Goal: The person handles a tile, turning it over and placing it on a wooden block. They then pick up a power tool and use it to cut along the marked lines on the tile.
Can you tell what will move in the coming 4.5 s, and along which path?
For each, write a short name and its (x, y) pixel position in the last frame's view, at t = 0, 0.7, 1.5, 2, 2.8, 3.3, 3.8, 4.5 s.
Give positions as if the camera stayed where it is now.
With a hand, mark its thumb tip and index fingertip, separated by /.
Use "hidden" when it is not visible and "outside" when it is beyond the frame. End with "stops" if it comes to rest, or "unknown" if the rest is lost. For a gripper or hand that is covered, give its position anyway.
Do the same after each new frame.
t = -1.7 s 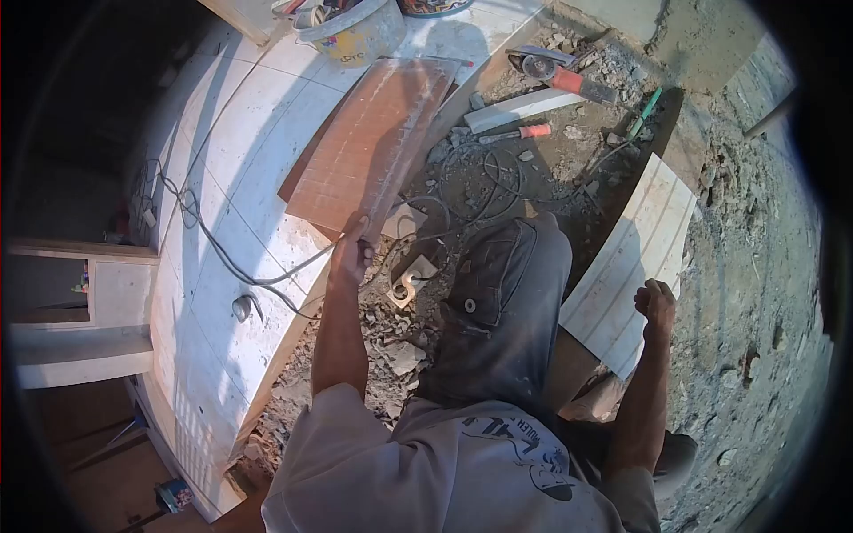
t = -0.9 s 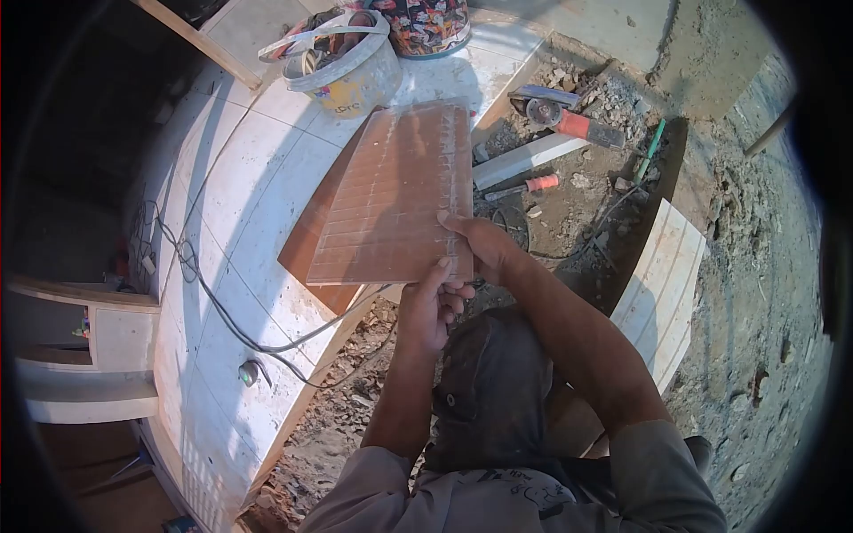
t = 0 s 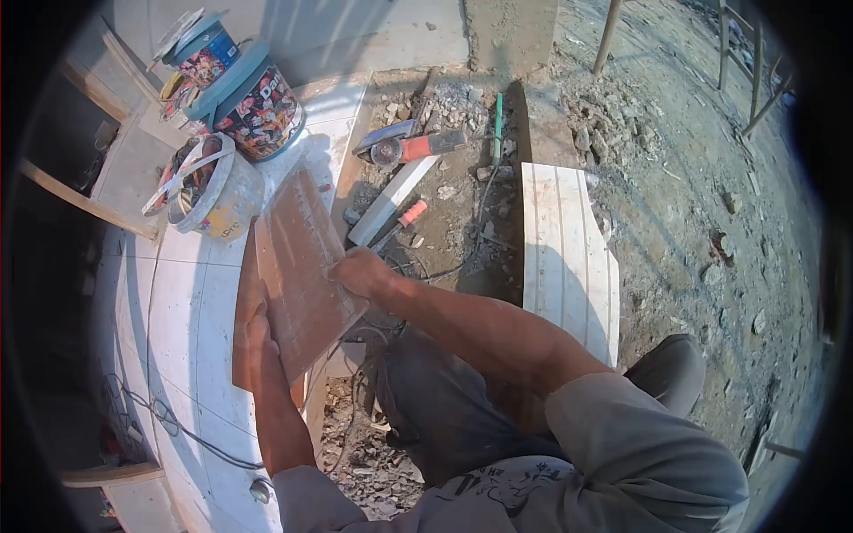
large tile with a reddish-brown, white-streaked back: (305, 266) (564, 252) (549, 267) (548, 264) (544, 271) stops
left hand: (270, 285)/(282, 282) (490, 253)/(491, 251) (495, 271)/(488, 285) (498, 270)/(486, 289) (489, 269)/(473, 284) (492, 266)/(479, 278) stops
right hand: (329, 272)/(336, 280) (611, 303)/(606, 316) (588, 320)/(587, 331) (588, 322)/(591, 330) (578, 372)/(575, 380) (567, 366)/(556, 381) (564, 366)/(556, 380) (582, 364)/(571, 376)

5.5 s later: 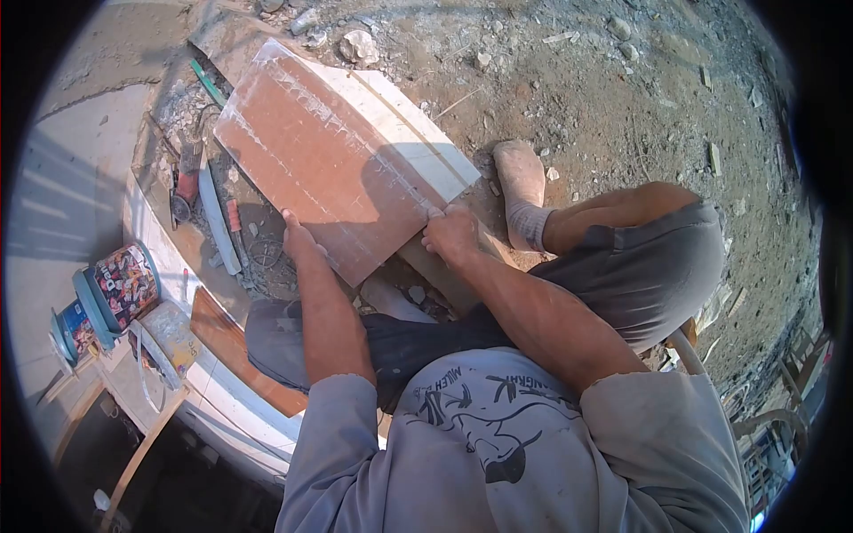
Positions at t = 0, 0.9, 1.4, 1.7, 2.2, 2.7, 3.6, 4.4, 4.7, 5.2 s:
left hand: (282, 211)/(299, 216) (282, 211)/(300, 218) (282, 210)/(300, 216) (282, 210)/(300, 215) (283, 210)/(300, 214) (282, 209)/(300, 213) (284, 209)/(300, 215) (290, 203)/(299, 209) (292, 202)/(297, 213) (249, 208)/(258, 217)
right hand: (430, 210)/(433, 220) (429, 211)/(430, 223) (430, 212)/(428, 223) (429, 213)/(427, 223) (428, 212)/(427, 224) (429, 211)/(428, 223) (429, 211)/(429, 222) (429, 210)/(428, 223) (428, 209)/(430, 222) (398, 228)/(411, 242)

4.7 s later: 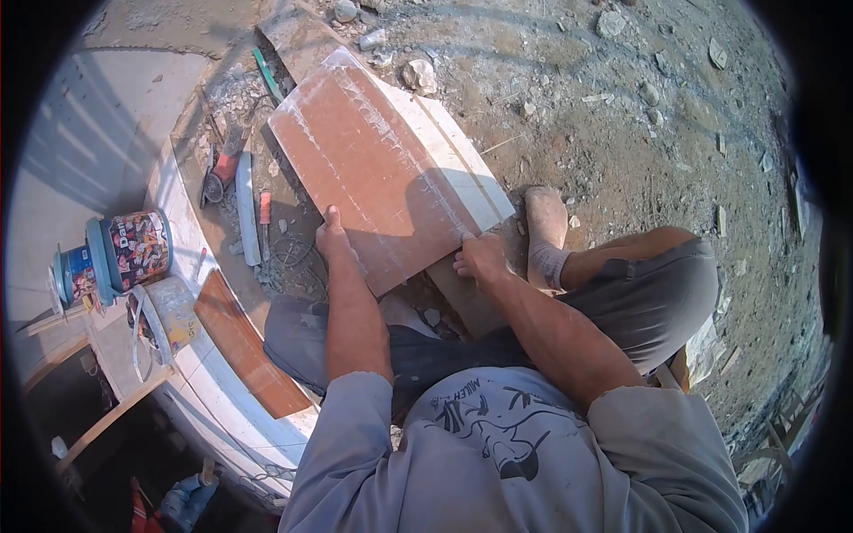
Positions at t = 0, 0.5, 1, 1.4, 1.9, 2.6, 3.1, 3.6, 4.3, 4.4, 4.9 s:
large tile with a reddish-brown, white-streaked back: (368, 169) (357, 174) (337, 177) (364, 191) stops
red and black angle grinder with a blue guard: (224, 167) (224, 167) (224, 167) (224, 167) (223, 167) (215, 181) (176, 173) (167, 183) (198, 185) (206, 193) (471, 232)
left hand: (333, 206)/(334, 217) (292, 200)/(297, 212) (216, 274)/(213, 284) (211, 291)/(210, 301) (212, 288)/(207, 302) unknown
right hand: (463, 235)/(462, 247) (435, 247)/(443, 262) (383, 232)/(392, 246) (260, 173)/(271, 175) (236, 162)/(226, 150) (225, 171)/(217, 163) (188, 183)/(192, 161) (174, 194)/(191, 176) (193, 227)/(229, 172) (215, 225)/(248, 176) (452, 243)/(451, 233)

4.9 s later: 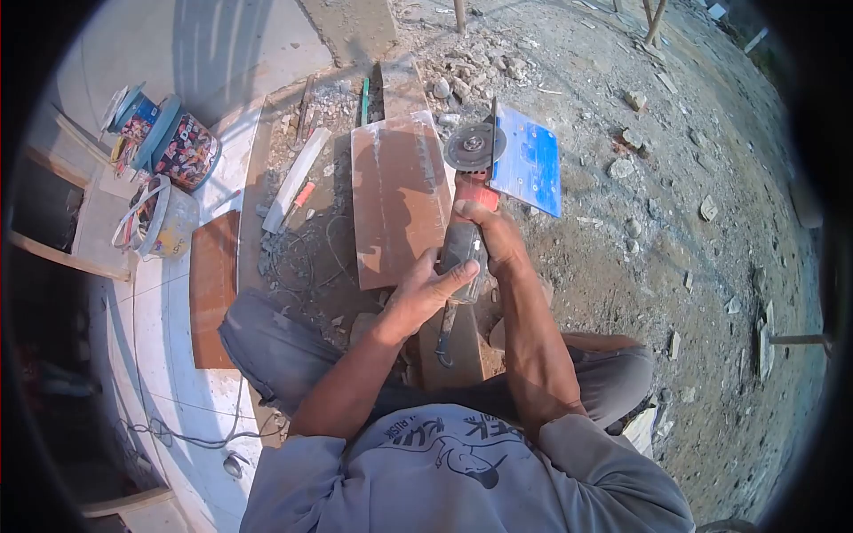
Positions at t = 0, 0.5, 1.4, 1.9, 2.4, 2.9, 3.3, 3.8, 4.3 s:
red and black angle grinder with a blue guard: (476, 196) (490, 235) (488, 227) (494, 227) (499, 233) (503, 236) (511, 239) (509, 254) (499, 259)
left hand: (467, 256)/(470, 257) (494, 313)/(497, 288) (475, 292)/(480, 292) (481, 295)/(486, 297) (492, 294)/(496, 287) (487, 308)/(470, 279) (472, 323)/(489, 314) (326, 465)/(372, 471) (381, 397)/(371, 375)
right hand: (461, 205)/(459, 213) (485, 236)/(493, 235) (515, 231)/(480, 224) (521, 230)/(486, 216) (519, 233)/(484, 229) (485, 241)/(489, 242) (496, 253)/(500, 248) (493, 271)/(503, 264) (483, 275)/(499, 265)

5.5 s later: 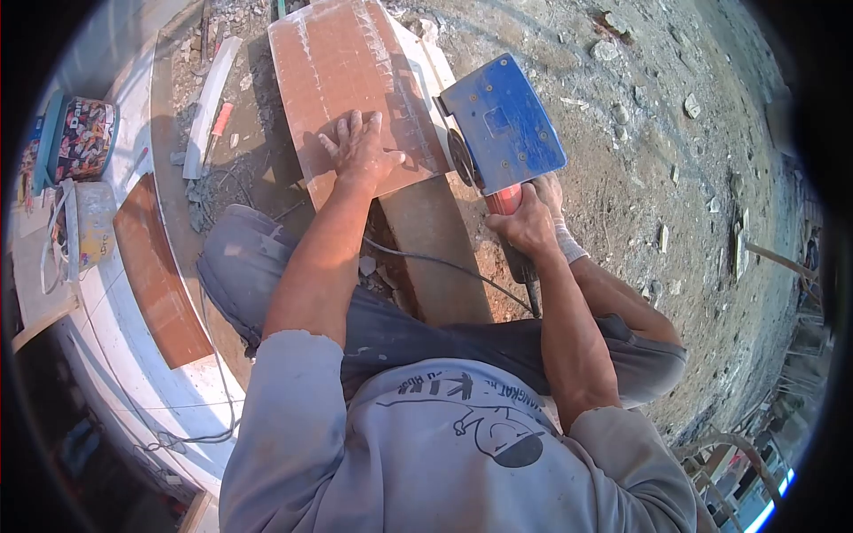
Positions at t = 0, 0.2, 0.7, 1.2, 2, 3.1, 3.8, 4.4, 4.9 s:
red and black angle grinder with a blue guard: (503, 196) (501, 196) (501, 201) (499, 204) (498, 206) (489, 184) (470, 125) (447, 71) (425, 19)
left hand: (399, 158)/(376, 116) (397, 157)/(376, 117) (399, 157)/(373, 112) (397, 156)/(366, 110) (398, 156)/(365, 110) (399, 159)/(364, 110) (400, 152)/(370, 94) (397, 153)/(378, 109) (396, 157)/(380, 111)
right hand: (493, 219)/(518, 194) (489, 221)/(517, 200) (491, 225)/(517, 204) (489, 229)/(516, 207) (487, 230)/(514, 208) (482, 207)/(511, 181) (463, 149)/(490, 131) (441, 94)/(467, 82) (417, 45)/(435, 40)

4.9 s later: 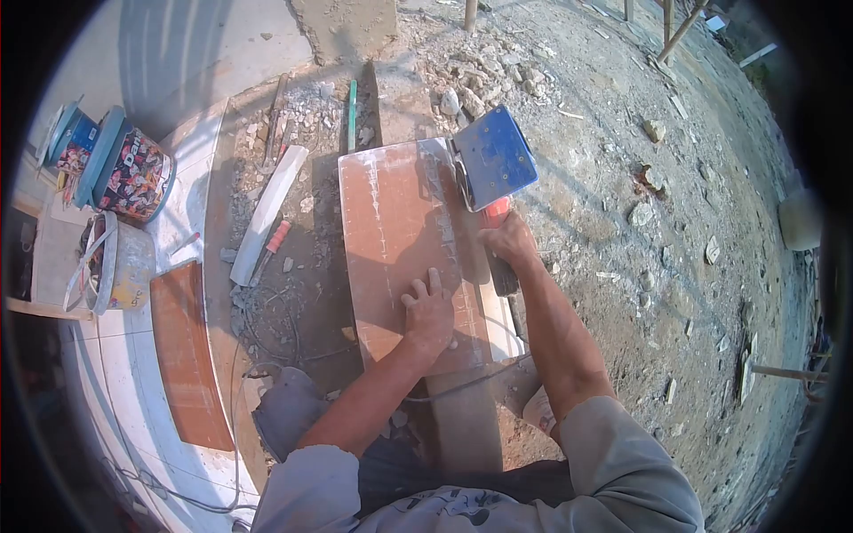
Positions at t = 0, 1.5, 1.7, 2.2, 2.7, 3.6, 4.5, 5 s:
red and black angle grinder with a blue guard: (494, 207) (496, 195) (496, 197) (490, 187) (487, 180) (487, 178) (486, 182) (499, 187)
right hand: (485, 239)/(499, 227) (485, 221)/(502, 214) (486, 222)/(501, 217) (480, 216)/(498, 204) (476, 206)/(489, 201) (457, 198)/(481, 207) (473, 208)/(483, 207) (466, 178)/(491, 219)

